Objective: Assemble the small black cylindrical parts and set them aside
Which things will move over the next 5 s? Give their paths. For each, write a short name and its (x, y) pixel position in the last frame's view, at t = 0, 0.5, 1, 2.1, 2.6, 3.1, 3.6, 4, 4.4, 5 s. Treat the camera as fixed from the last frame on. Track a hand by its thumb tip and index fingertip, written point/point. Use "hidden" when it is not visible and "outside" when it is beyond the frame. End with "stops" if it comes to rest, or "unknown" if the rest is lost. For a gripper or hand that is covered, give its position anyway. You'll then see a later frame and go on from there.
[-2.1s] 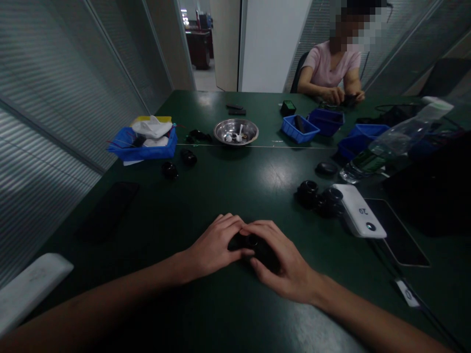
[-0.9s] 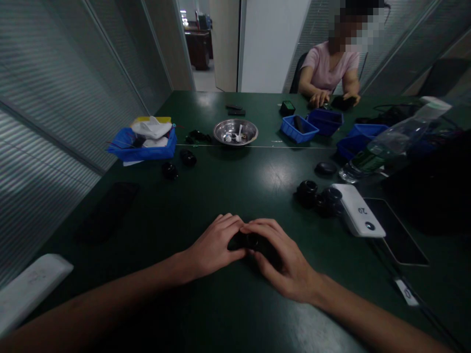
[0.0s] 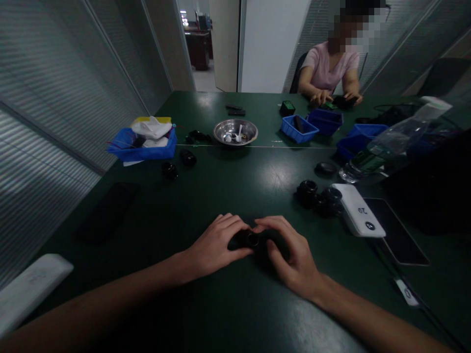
right hand: (267, 244)/(256, 226) (266, 250)/(250, 230) (265, 252)/(250, 227) (268, 245)/(250, 231) (266, 247)/(247, 232) (272, 240)/(255, 230) (277, 234)/(261, 227) (268, 244)/(251, 226) (270, 230)/(269, 214) (264, 230)/(260, 213)

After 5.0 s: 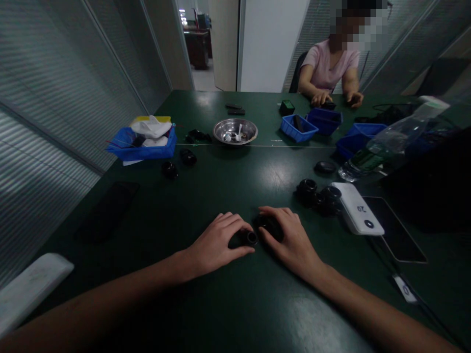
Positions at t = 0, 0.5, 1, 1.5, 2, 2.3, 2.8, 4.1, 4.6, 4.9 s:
black cylindrical housing: (244, 238) (245, 238) (244, 238) (244, 239) (244, 239) (244, 239) (240, 241) (303, 199) (299, 196) (299, 196)
black cylindrical housing: (170, 170) (170, 170) (170, 170) (170, 170) (170, 170) (170, 170) (170, 170) hidden (171, 171) (233, 224)
left hand: (253, 250)/(251, 237) (253, 251)/(251, 237) (253, 251)/(252, 236) (253, 251)/(251, 236) (253, 250)/(251, 237) (253, 251)/(251, 236) (248, 247)/(249, 236) (200, 177)/(202, 171) (183, 173)/(181, 163) (235, 234)/(241, 212)
right hand: (264, 228)/(260, 212) (264, 230)/(259, 213) (264, 229)/(257, 218) (264, 229)/(257, 218) (264, 229)/(257, 218) (264, 229)/(257, 218) (255, 252)/(242, 238) (301, 200)/(306, 191) (267, 234)/(257, 222) (258, 244)/(255, 229)

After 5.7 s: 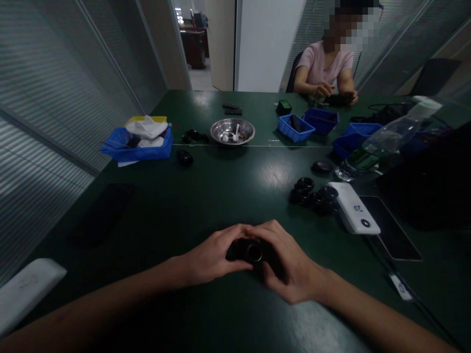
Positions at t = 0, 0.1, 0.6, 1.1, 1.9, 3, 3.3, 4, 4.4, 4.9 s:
left hand: (252, 267)/(257, 240) (252, 268)/(257, 239) (252, 266)/(254, 240) (252, 266)/(254, 241) (249, 264)/(256, 238) (246, 262)/(249, 244) (244, 261)/(246, 242) (245, 261)/(253, 244) (246, 261)/(247, 245) (244, 260)/(256, 244)
right hand: (262, 268)/(249, 229) (262, 270)/(249, 230) (262, 270)/(246, 231) (266, 267)/(244, 228) (254, 266)/(247, 222) (246, 269)/(240, 229) (246, 269)/(240, 231) (246, 268)/(241, 225) (246, 269)/(241, 228) (247, 267)/(242, 222)

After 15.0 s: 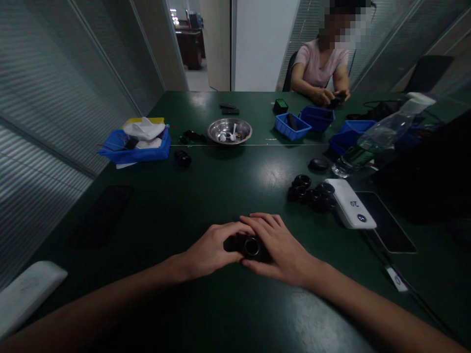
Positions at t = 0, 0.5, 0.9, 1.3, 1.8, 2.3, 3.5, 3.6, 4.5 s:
left hand: (245, 257)/(253, 238) (246, 256)/(243, 243) (245, 258)/(250, 239) (245, 256)/(242, 244) (245, 257)/(251, 237) (246, 256)/(245, 244) (243, 255)/(255, 240) (245, 256)/(249, 244) (244, 256)/(252, 238)

